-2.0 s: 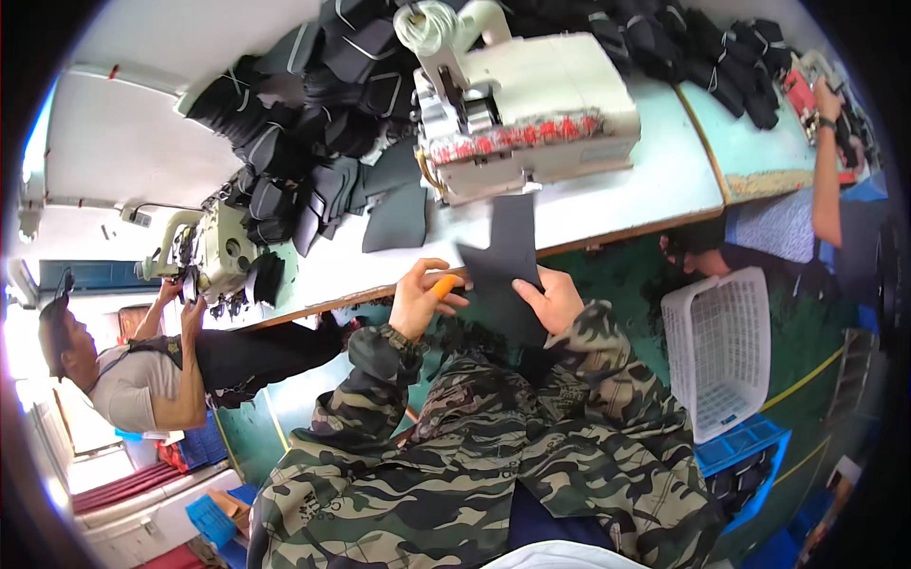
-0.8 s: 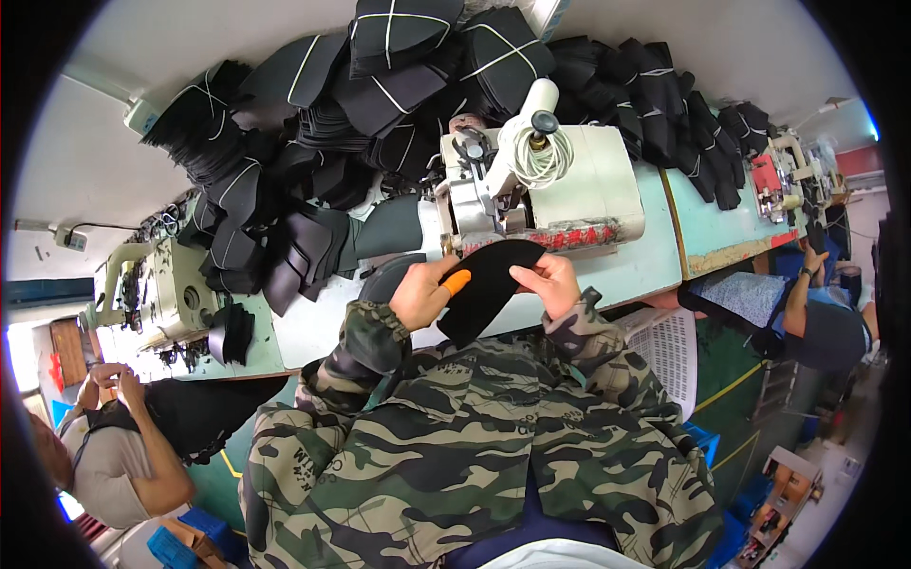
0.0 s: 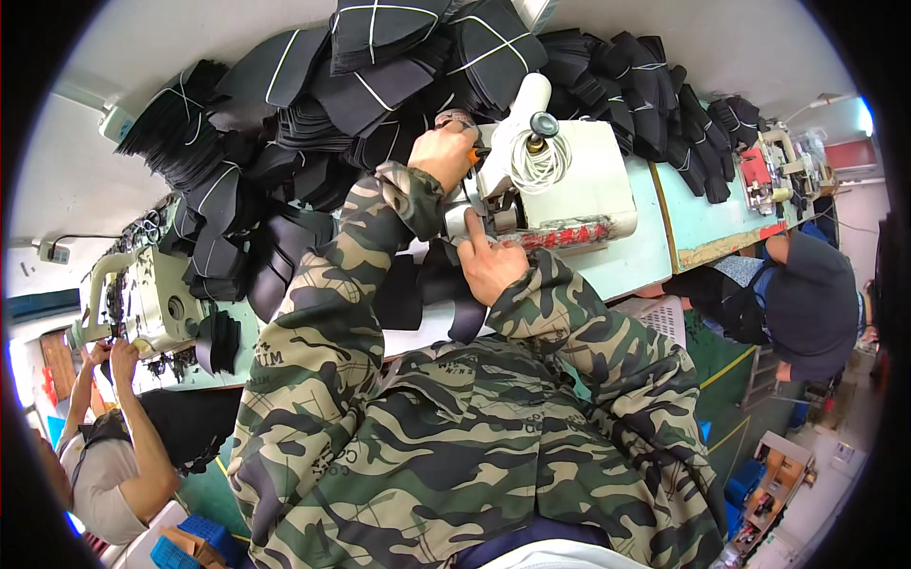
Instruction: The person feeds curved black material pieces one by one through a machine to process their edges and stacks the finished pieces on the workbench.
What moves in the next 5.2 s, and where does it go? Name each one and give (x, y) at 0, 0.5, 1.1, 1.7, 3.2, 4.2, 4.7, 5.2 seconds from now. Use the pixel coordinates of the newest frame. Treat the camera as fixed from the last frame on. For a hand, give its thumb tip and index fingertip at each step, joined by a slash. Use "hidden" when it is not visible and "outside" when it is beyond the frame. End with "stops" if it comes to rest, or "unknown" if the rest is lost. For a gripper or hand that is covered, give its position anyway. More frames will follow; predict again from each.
black notched curved piece: (453, 284) (487, 286) (471, 288) (471, 273) (486, 262) (422, 277) (420, 267) (515, 237)
left hand: (471, 154)/(467, 141) (411, 188)/(419, 187) (410, 214)/(416, 208) (473, 221)/(466, 222) (467, 255)/(474, 247) (444, 236)/(435, 240) (453, 232)/(447, 242) (470, 230)/(464, 249)
right hand: (475, 258)/(475, 251) (520, 292)/(518, 283) (490, 267)/(500, 276) (500, 264)/(492, 264) (507, 299)/(503, 294) (508, 241)/(511, 232) (511, 241)/(515, 219) (560, 265)/(565, 249)

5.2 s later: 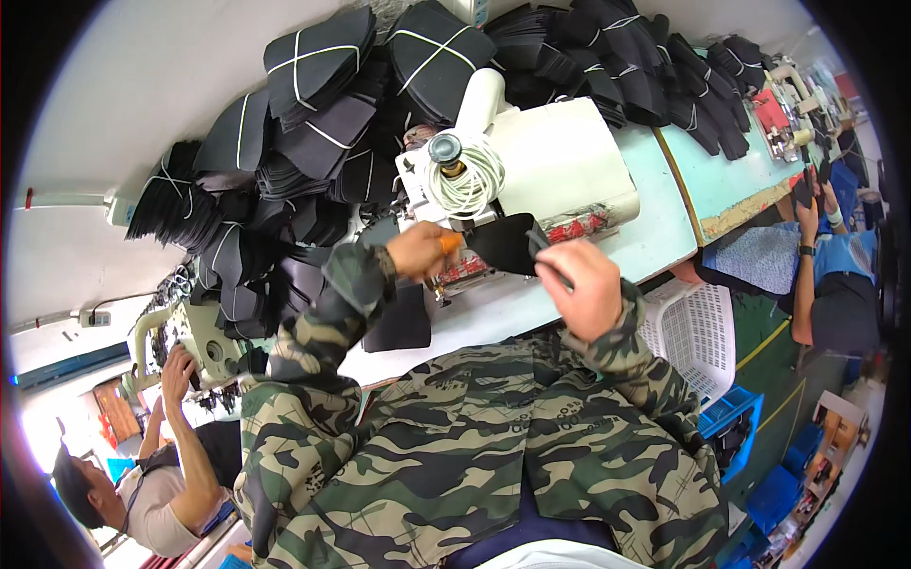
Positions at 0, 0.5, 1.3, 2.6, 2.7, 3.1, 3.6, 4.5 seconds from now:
black notched curved piece: (501, 245) (527, 306) (576, 309) hidden hidden hidden hidden hidden
left hand: (460, 242)/(459, 261) (510, 293)/(517, 304) (540, 313)/(541, 318) (420, 401)/(416, 394) (411, 398)/(405, 391) (397, 364)/(391, 356) (348, 353)/(342, 352) (371, 205)/(375, 196)
right hand: (547, 270)/(546, 254) (559, 289)/(536, 292) (589, 320)/(582, 310) (558, 309)/(562, 301) (563, 307)/(567, 300) (570, 278)/(574, 277) (579, 271)/(580, 275) (515, 326)/(509, 315)

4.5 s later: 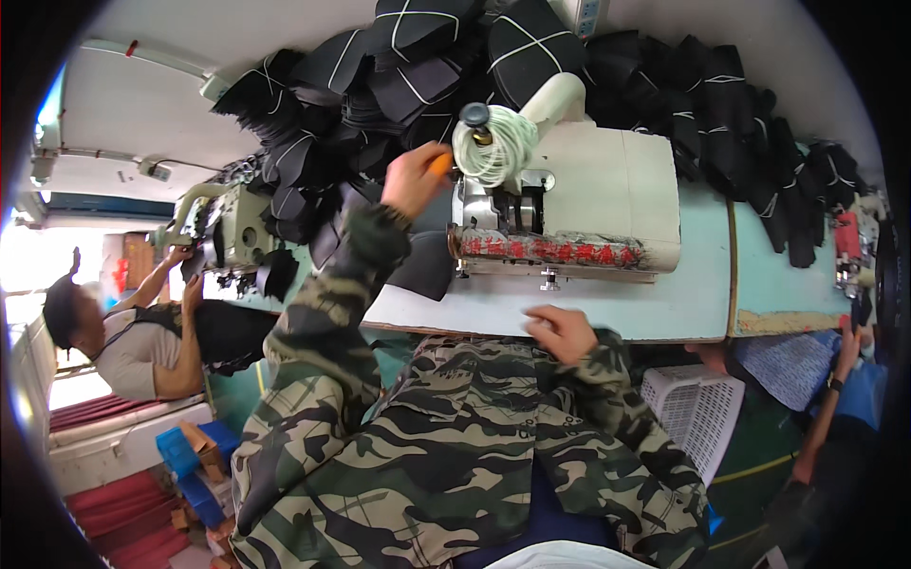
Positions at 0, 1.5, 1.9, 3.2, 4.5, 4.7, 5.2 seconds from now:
left hand: (445, 161)/(452, 156) (478, 191)/(481, 188) (467, 200)/(472, 195) (421, 192)/(418, 180) (427, 235)/(439, 234) (424, 244)/(436, 245) (448, 263)/(451, 235)
right hand: (528, 328)/(528, 316) (555, 229)/(566, 220) (573, 249)/(577, 254) (555, 291)/(565, 286) (553, 292)/(557, 298) (542, 319)/(547, 323) (474, 309)/(482, 302)

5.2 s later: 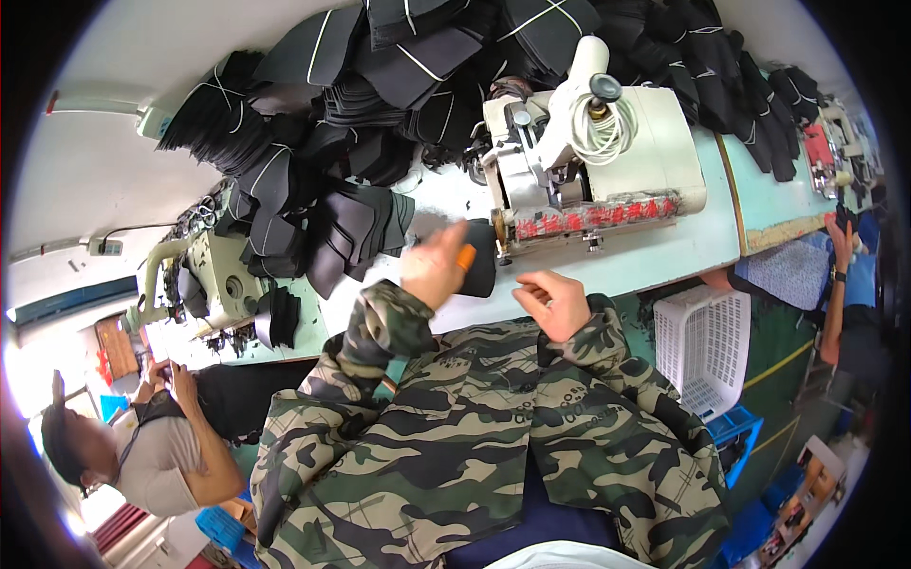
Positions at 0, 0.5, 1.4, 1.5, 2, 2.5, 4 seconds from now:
black fan-shaped piece: (478, 259) (478, 259) (478, 259) (478, 259) (478, 259) (522, 269) (509, 258)
left hand: (469, 256)/(463, 226) (489, 308)/(501, 279) (431, 247)/(427, 221) (431, 247)/(427, 222) (427, 246)/(420, 228) (512, 253)/(516, 248) (512, 229)/(514, 233)
right hand: (516, 296)/(520, 287) (492, 315)/(498, 308) (599, 352)/(595, 349) (601, 345)/(598, 343) (607, 326)/(608, 327) (547, 256)/(545, 250) (543, 233)/(553, 231)

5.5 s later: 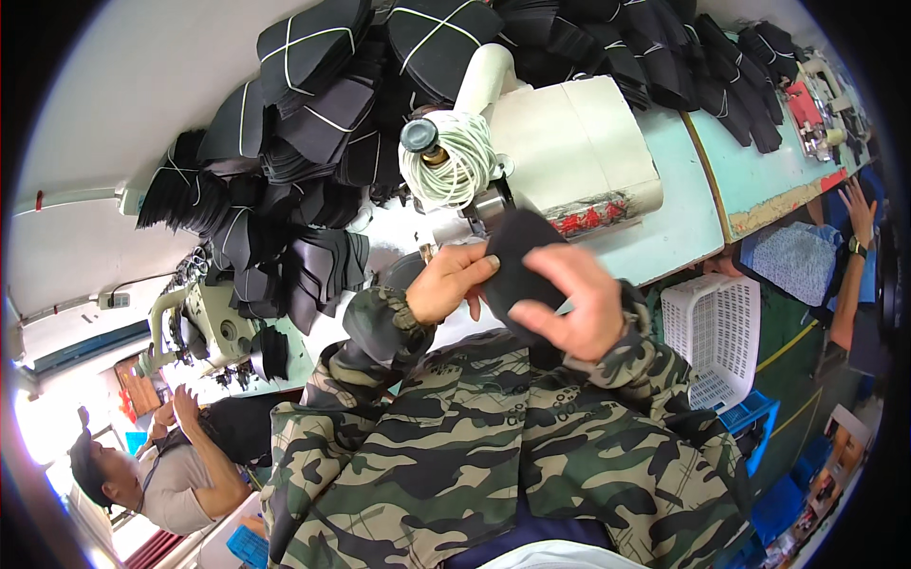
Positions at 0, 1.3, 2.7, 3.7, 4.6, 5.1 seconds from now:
black fan-shaped piece: (524, 270) (584, 152) (584, 152) hidden hidden hidden
black fan-shaped piece: (403, 272) (454, 302) (538, 247) (593, 154) (593, 154) hidden
black fan-shaped piece: hidden hidden (412, 288) (461, 298) (489, 256) (590, 170)
left hand: (497, 261)/(510, 271) (448, 276)/(457, 278) (431, 210)/(434, 222) (452, 265)/(458, 271) (462, 226)/(460, 240) (399, 253)/(388, 242)
right hand: (524, 307)/(538, 264) (483, 263)/(486, 269) (575, 237)/(575, 225) (491, 265)/(490, 265) (514, 237)/(520, 221) (632, 184)/(632, 174)

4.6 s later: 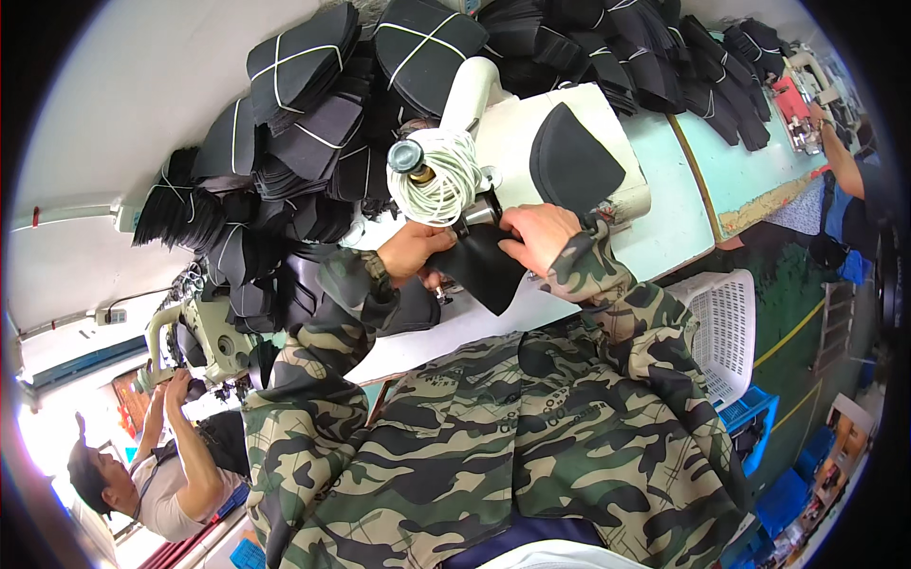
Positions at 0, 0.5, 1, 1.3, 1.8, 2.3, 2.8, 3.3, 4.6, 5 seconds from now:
black fan-shaped piece: (481, 266) (580, 180) (585, 163) (585, 163) (585, 163) (585, 163) (585, 163) hidden hidden hidden
black fan-shaped piece: (411, 307) (401, 298) (440, 328) (444, 294) (472, 269) (496, 268) (533, 270) (582, 166) stops
left hand: (454, 235)/(453, 250) (393, 263)/(382, 252) (435, 307)/(442, 308) (436, 265)/(442, 270) (457, 239)/(467, 246) (478, 256)/(488, 267) (474, 251)/(501, 266) (393, 274)/(380, 257) (385, 198)/(385, 174) (442, 158)/(435, 145)
right hand: (506, 246)/(512, 230) (623, 192)/(623, 182) (484, 301)/(486, 292) (489, 269)/(494, 267) (502, 240)/(504, 215) (521, 299)/(526, 281) (547, 276)/(542, 262) (648, 175)/(661, 163) (539, 344)/(534, 339) (475, 268)/(456, 239)

